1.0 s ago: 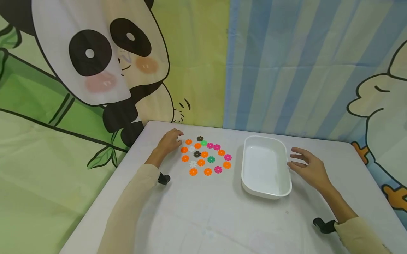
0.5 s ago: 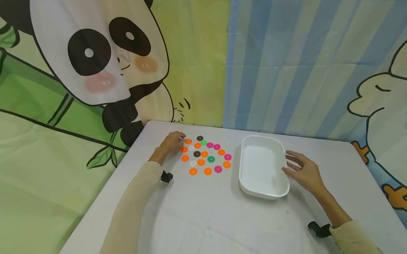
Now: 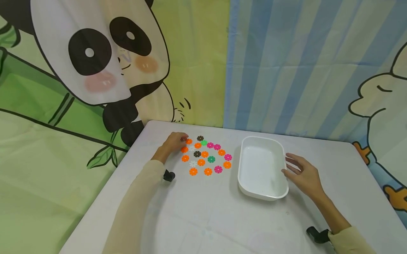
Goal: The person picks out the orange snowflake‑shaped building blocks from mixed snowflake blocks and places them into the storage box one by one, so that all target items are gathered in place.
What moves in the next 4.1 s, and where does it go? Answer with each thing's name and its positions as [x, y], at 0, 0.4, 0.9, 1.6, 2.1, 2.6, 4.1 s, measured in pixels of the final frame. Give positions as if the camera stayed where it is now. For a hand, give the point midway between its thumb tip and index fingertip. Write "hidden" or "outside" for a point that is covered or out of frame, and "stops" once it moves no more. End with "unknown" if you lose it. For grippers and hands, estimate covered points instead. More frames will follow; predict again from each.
orange snowflake block: [189, 142] [189, 141] [189, 141] [196, 136] [222, 128] [253, 121] [271, 153]
left hand: [184, 141] [188, 141] [188, 140] [196, 135] [223, 127] [253, 119] [272, 151]

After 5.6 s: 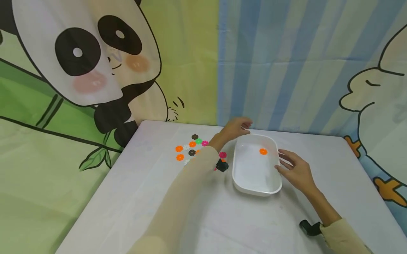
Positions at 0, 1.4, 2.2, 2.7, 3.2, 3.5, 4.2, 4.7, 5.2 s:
orange snowflake block: [179, 149] [179, 149] [194, 135] [231, 136] [256, 147] [261, 153] [263, 158] stops
left hand: [250, 128] [178, 149] [194, 135] [231, 136] [256, 147] [263, 154] [265, 158] [265, 157] [265, 152]

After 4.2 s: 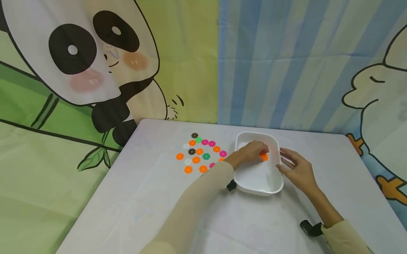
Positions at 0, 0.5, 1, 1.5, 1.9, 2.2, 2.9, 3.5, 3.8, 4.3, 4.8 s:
orange snowflake block: [216, 149] [216, 149] [216, 149] [216, 149] [216, 149] [216, 149] [216, 150] [216, 145] [224, 140] [245, 147] [263, 159]
left hand: [266, 157] [265, 157] [266, 151] [241, 139] [218, 146] [216, 150] [216, 149] [217, 144] [224, 139] [245, 145] [263, 158]

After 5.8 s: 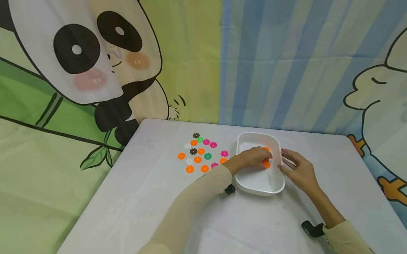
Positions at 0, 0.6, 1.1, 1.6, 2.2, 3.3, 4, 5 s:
orange snowflake block: [223, 161] [223, 161] [223, 161] [223, 161] [224, 163] [234, 151] [258, 164] [266, 172]
left hand: [268, 164] [267, 163] [255, 147] [226, 158] [224, 163] [235, 151] [259, 164] [268, 172]

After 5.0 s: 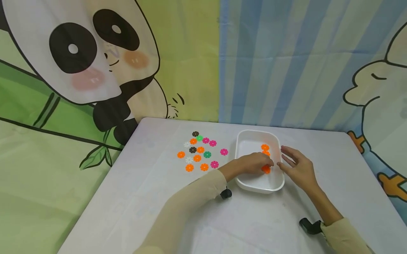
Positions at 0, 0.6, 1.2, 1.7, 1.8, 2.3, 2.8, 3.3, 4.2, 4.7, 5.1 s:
orange snowflake block: [193, 141] [193, 141] [193, 141] [193, 141] [193, 141] [193, 141] [192, 141] [193, 140] [191, 139] [197, 138] [212, 140]
left hand: [268, 170] [266, 162] [224, 141] [196, 141] [196, 141] [194, 140] [194, 140] [193, 139] [191, 139] [198, 138] [213, 141]

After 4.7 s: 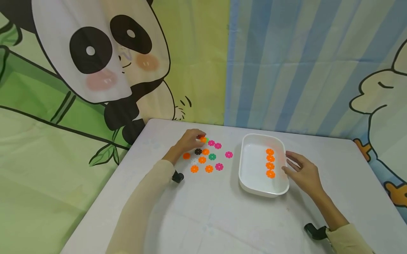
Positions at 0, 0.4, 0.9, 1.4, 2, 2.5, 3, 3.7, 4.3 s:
orange snowflake block: [203, 140] [218, 142] [245, 152] [270, 174] [273, 183] stops
left hand: [203, 140] [218, 143] [245, 153] [271, 176] [275, 186] [274, 185] [264, 162] [209, 149] [206, 152]

